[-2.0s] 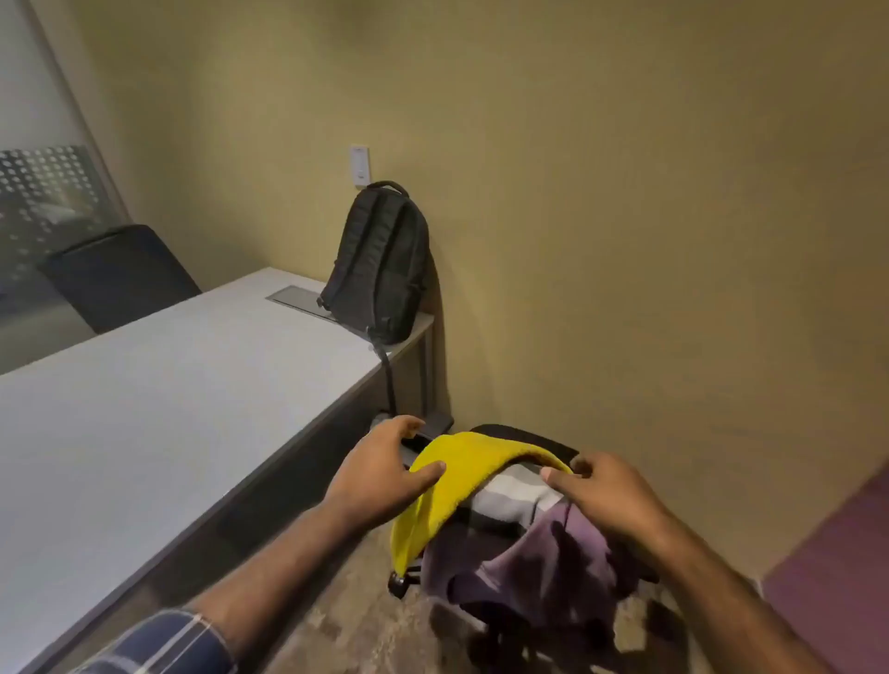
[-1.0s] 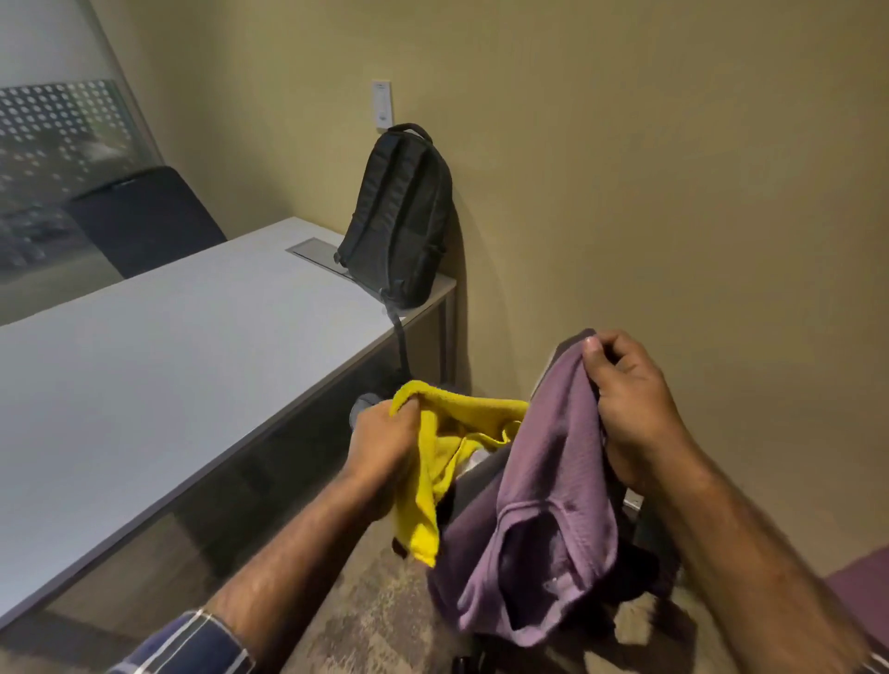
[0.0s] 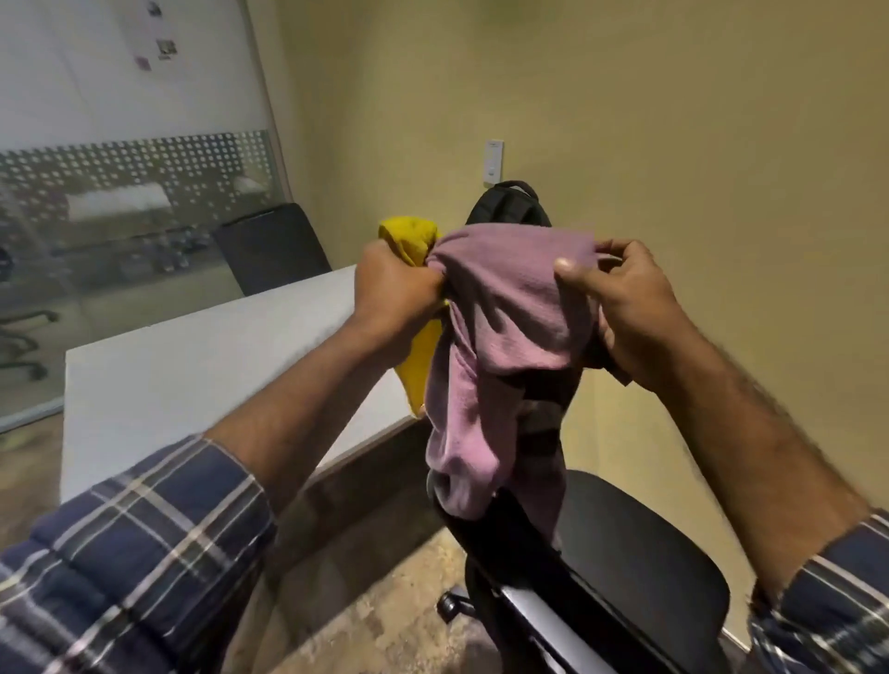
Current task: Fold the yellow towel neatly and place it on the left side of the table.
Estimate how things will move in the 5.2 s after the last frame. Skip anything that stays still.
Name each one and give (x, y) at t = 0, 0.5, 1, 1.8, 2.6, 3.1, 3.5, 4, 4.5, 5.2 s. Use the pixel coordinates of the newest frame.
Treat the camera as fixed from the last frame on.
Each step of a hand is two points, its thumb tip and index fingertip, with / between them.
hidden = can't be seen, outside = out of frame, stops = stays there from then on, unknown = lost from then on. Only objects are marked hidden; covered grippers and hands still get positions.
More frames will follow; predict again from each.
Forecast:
yellow towel: (415, 313) (285, 260) (178, 275) (218, 358) (191, 353) (186, 337) (168, 299) (137, 276) (157, 294) (210, 302)
purple towel with grey stripes: (503, 354) (358, 303) (262, 296) (255, 302) (247, 325) (255, 328) (239, 316) (235, 274) stops
left hand: (437, 270)/(442, 270) (325, 186)/(326, 179) (239, 246)/(226, 262) (198, 328)/(195, 325) (221, 357)/(205, 363) (174, 334)/(175, 323) (147, 287)/(133, 264) (144, 241)/(150, 222) (131, 256)/(144, 245) (124, 262)/(127, 268)
right hand: (551, 259)/(578, 245) (404, 335)/(398, 345) (315, 274)/(301, 270) (269, 300)/(259, 301) (277, 348)/(294, 338) (251, 377)/(246, 364) (245, 355)/(247, 334) (178, 308)/(182, 278) (163, 278)/(170, 281) (216, 278)/(213, 284)

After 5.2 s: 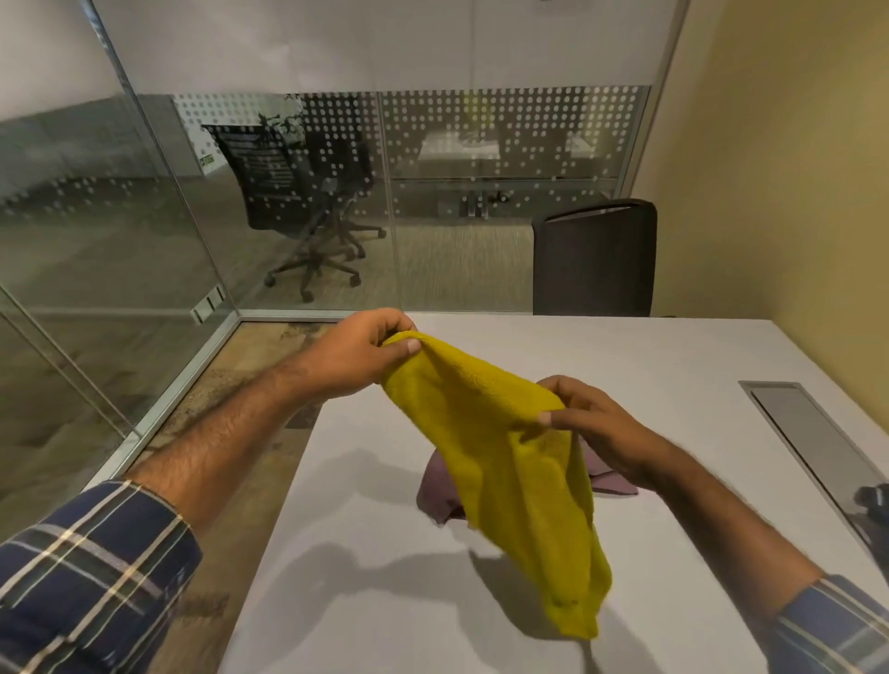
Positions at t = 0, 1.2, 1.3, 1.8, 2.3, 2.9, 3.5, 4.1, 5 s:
yellow towel: (511, 466) (527, 402) (536, 392) (519, 529) (539, 654) (533, 636) (535, 641) (538, 633) (552, 606)
left hand: (419, 338)/(419, 345) (367, 325)/(360, 303) (370, 333)/(363, 309) (372, 620)/(383, 605) outside (447, 645)/(416, 606) (420, 645)/(431, 622) (425, 650)/(440, 626) (458, 537)/(450, 540)
right hand: (540, 420)/(526, 405) (701, 311)/(687, 305) (718, 311)/(708, 305) (643, 593)/(645, 610) outside (646, 653)/(646, 658) (638, 635)/(636, 636) (637, 595)/(656, 589) (662, 556)/(671, 570)

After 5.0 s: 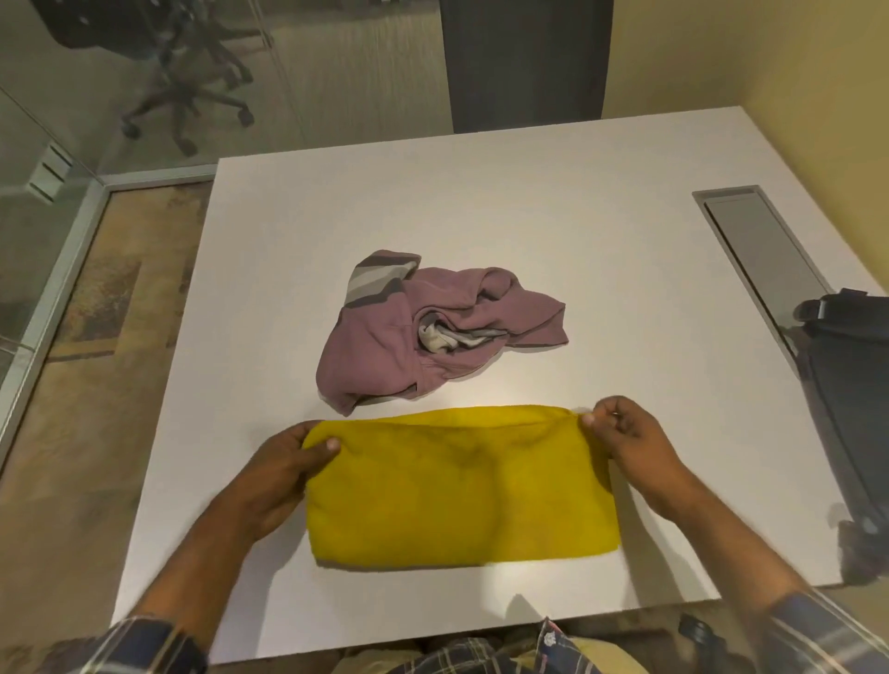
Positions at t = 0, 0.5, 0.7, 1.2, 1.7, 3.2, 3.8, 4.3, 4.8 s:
yellow towel: (461, 486) (462, 479) (459, 472) (455, 455) (449, 453) (452, 503) (454, 467) stops
left hand: (347, 438)/(347, 435) (361, 435)/(346, 440) (342, 429)/(324, 434) (349, 437)/(329, 405) (409, 490)/(390, 453) (314, 577)/(322, 572) (319, 445)/(319, 449) (324, 439)/(315, 449) (442, 502)/(427, 453)
right hand: (583, 415)/(591, 428) (582, 384)/(581, 393) (573, 386)/(577, 390) (562, 370)/(556, 359) (519, 457)/(532, 418) (585, 549)/(576, 537) (580, 438)/(573, 448) (574, 424)/(579, 441) (475, 467)/(480, 434)

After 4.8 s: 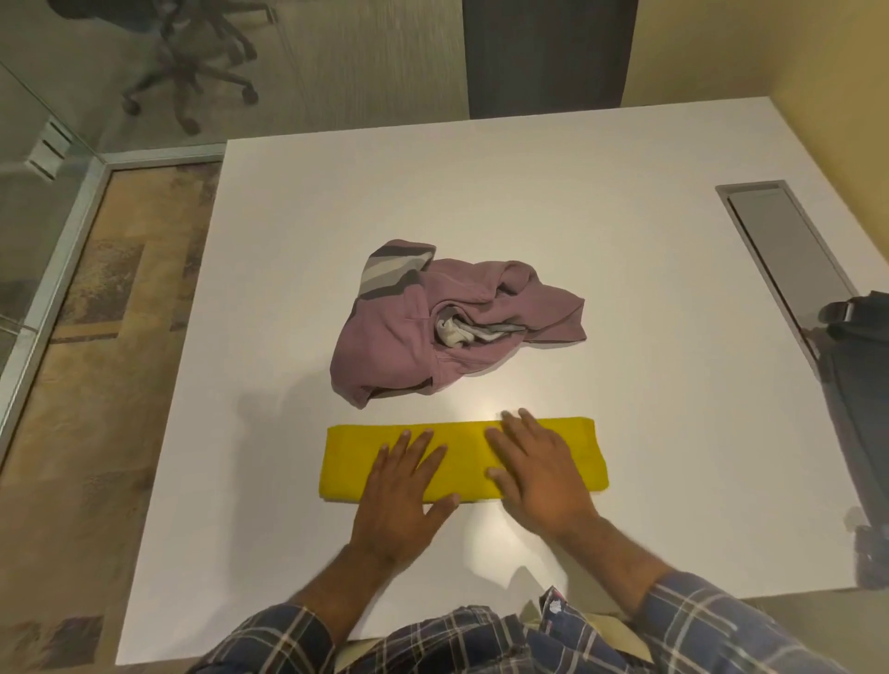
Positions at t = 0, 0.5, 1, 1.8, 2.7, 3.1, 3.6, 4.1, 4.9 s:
yellow towel: (464, 460) (464, 460) (465, 480) (454, 502) (511, 495) (532, 507) (533, 494) (542, 506) (548, 506)
left hand: (459, 498)/(443, 448) (362, 509)/(364, 446) (315, 490)/(326, 468) (342, 536)/(333, 476) (479, 538)/(456, 468) (506, 544)/(491, 479) (438, 532)/(448, 508) (506, 543)/(514, 465) (529, 526)/(541, 477)
right hand: (493, 464)/(497, 431) (556, 493)/(553, 442) (612, 463)/(601, 454) (456, 486)/(452, 480) (560, 463)/(516, 464) (579, 506)/(580, 502) (586, 492)/(589, 484) (588, 524)/(598, 523) (585, 520)/(573, 483)

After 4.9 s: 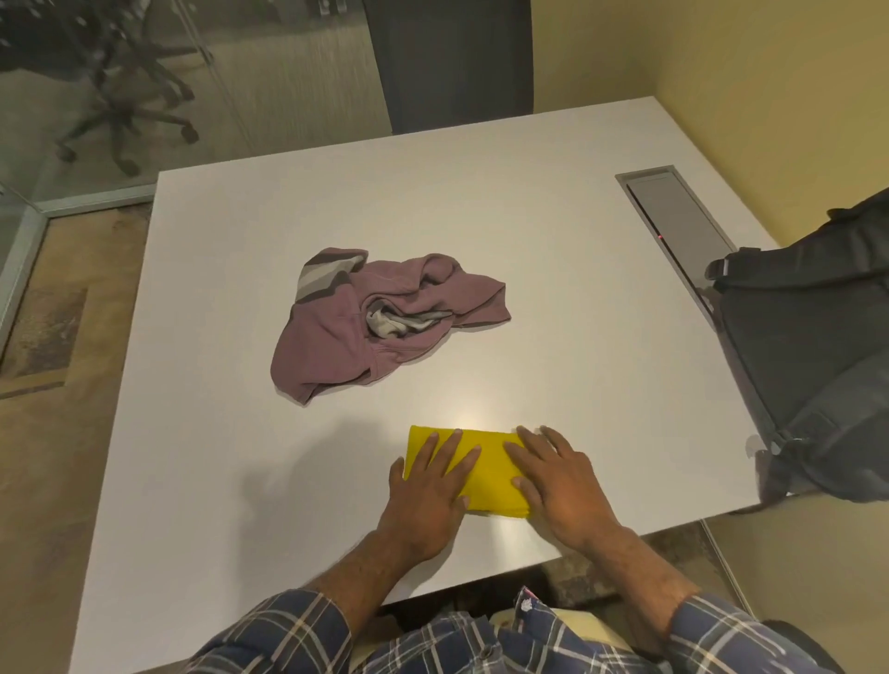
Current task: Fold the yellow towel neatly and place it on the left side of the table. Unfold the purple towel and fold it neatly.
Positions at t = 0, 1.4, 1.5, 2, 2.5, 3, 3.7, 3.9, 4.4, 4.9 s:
yellow towel: (483, 470) (415, 477) (405, 475) (288, 429) (174, 362) (151, 329) (142, 316) (146, 315) stops
left hand: (467, 490)/(474, 444) (390, 478)/(407, 503) (382, 468)/(416, 501) (281, 472)/(276, 429) (155, 407)/(160, 361) (137, 372)/(135, 332) (136, 354)/(112, 344) (151, 365)/(131, 345) (147, 381)/(128, 365) (241, 412)/(229, 391)
right hand: (513, 473)/(505, 447) (453, 460)/(455, 471) (435, 465)/(438, 472) (333, 426)/(322, 443) (214, 391)/(206, 390) (176, 361)/(171, 350) (170, 349)/(173, 328) (163, 351)/(166, 335) (243, 359)/(251, 345) (351, 352)/(365, 331)

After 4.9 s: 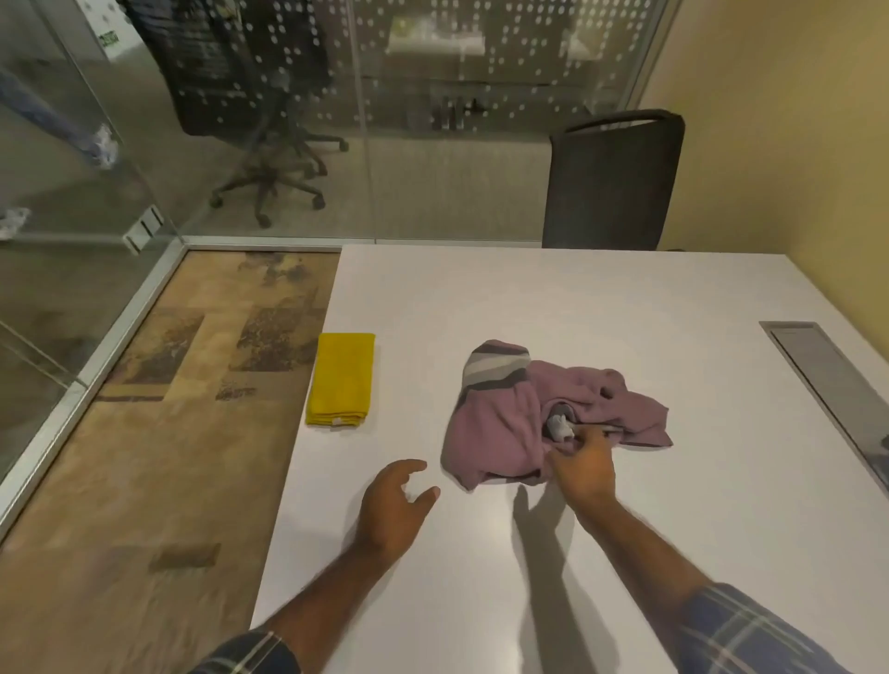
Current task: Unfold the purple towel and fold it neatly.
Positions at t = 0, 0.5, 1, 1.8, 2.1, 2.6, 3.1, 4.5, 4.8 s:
purple towel with grey stripes: (542, 416) (545, 414) (564, 442) (565, 436) (568, 435) (564, 441) (519, 432) (542, 451) (551, 420)
left hand: (435, 492)/(426, 468) (503, 493)/(492, 477) (597, 475)/(554, 406) (531, 377)/(539, 387) (535, 383)/(540, 396) (574, 405)/(573, 422) (563, 349)/(588, 380) (558, 362)/(558, 347) (480, 358)/(485, 317)
right hand: (550, 455)/(563, 436) (564, 419)/(565, 434) (615, 438)/(618, 450) (613, 464)/(614, 465) (584, 446)/(562, 430) (562, 493)/(542, 464) (615, 426)/(609, 405) (696, 453)/(685, 452) (787, 340)/(767, 352)

